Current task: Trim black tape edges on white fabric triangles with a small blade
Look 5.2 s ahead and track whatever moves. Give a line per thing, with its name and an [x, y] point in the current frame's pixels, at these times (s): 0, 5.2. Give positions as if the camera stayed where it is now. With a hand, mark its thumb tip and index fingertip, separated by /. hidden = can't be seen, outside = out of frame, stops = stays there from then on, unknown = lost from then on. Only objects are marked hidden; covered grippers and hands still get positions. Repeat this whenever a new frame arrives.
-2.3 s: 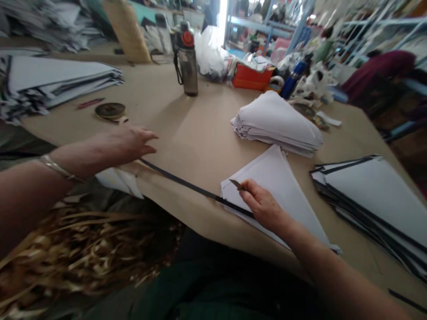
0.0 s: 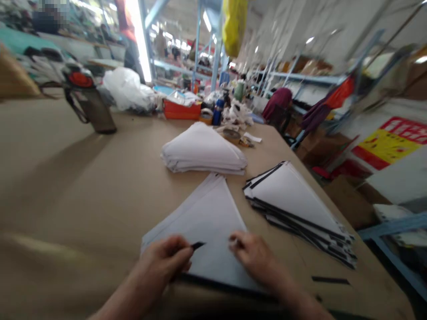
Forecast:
small blade with yellow handle: [236, 242] [228, 176]
black adhesive tape strip: [196, 245] [117, 291]
right hand: [231, 251]/[228, 250] [222, 183]/[225, 183]

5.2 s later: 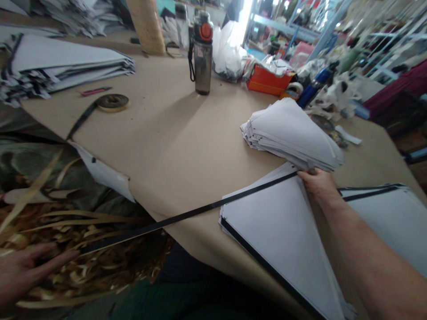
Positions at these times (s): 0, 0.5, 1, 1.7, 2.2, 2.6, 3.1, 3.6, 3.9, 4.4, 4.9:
small blade with yellow handle: [311, 169] [228, 197] [243, 187] [230, 218] [230, 222] [334, 208] [316, 202] outside [376, 232] [329, 257] outside
black adhesive tape strip: [190, 214] [192, 213] [211, 206] [214, 205] [227, 206] [239, 199] [238, 201] [238, 203] [282, 236] [306, 268] [309, 292]
white fabric triangle: [284, 233] [284, 233] [284, 233] [284, 233] [284, 233] [284, 233] [274, 219] [426, 220] [395, 230] stops
right hand: [298, 173]/[301, 175] [222, 201]/[225, 204] [245, 194]/[243, 195] [228, 210]/[228, 212] [229, 208]/[229, 210] [316, 210]/[315, 212] [309, 208]/[312, 209] outside [363, 236]/[351, 228] [320, 271]/[319, 275] outside

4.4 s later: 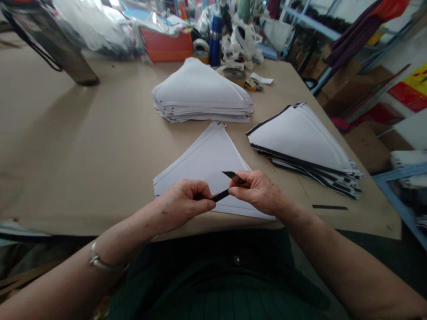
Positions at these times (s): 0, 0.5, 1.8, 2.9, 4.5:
small blade with yellow handle: [235, 178] [288, 208] [257, 200] [253, 203] [166, 200]
black adhesive tape strip: [221, 196] [242, 210] [229, 209] [153, 198] [103, 195]
left hand: [216, 206]/[209, 209] [209, 208]/[201, 214] [203, 206]/[200, 211] [33, 180]/[25, 184] [40, 172]/[36, 167]
right hand: [230, 191]/[232, 194] [279, 214]/[279, 216] [256, 211]/[251, 206] [252, 214]/[250, 200] [164, 215]/[154, 199]

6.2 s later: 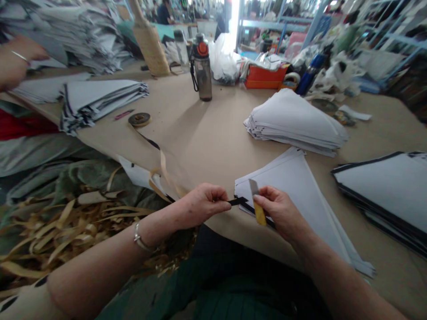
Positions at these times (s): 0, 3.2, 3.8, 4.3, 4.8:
small blade with yellow handle: [257, 202] hidden hidden [271, 155] [243, 166]
black adhesive tape strip: [236, 202] hidden hidden [198, 204] [195, 199]

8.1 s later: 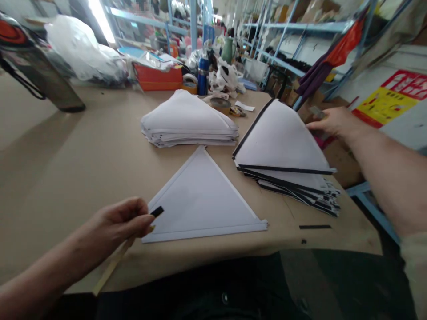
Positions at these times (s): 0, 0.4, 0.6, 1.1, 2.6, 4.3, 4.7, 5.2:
small blade with yellow handle: [318, 114] [221, 203] [213, 205] [273, 199] [254, 209] [240, 221] [169, 259] [172, 256]
black adhesive tape strip: [156, 212] [204, 222] [204, 220] [230, 218] [220, 230] [131, 242] [94, 247] [59, 248]
left hand: [157, 217]/[145, 227] [203, 226]/[193, 229] [203, 227]/[195, 228] [197, 227]/[186, 238] [186, 231]/[175, 243] outside outside outside
right hand: [306, 119]/[312, 121] [213, 218]/[210, 214] [210, 219]/[210, 223] [264, 212]/[265, 213] [253, 222]/[248, 217] [236, 230]/[235, 220] [180, 247]/[167, 251] [177, 251]/[161, 246]

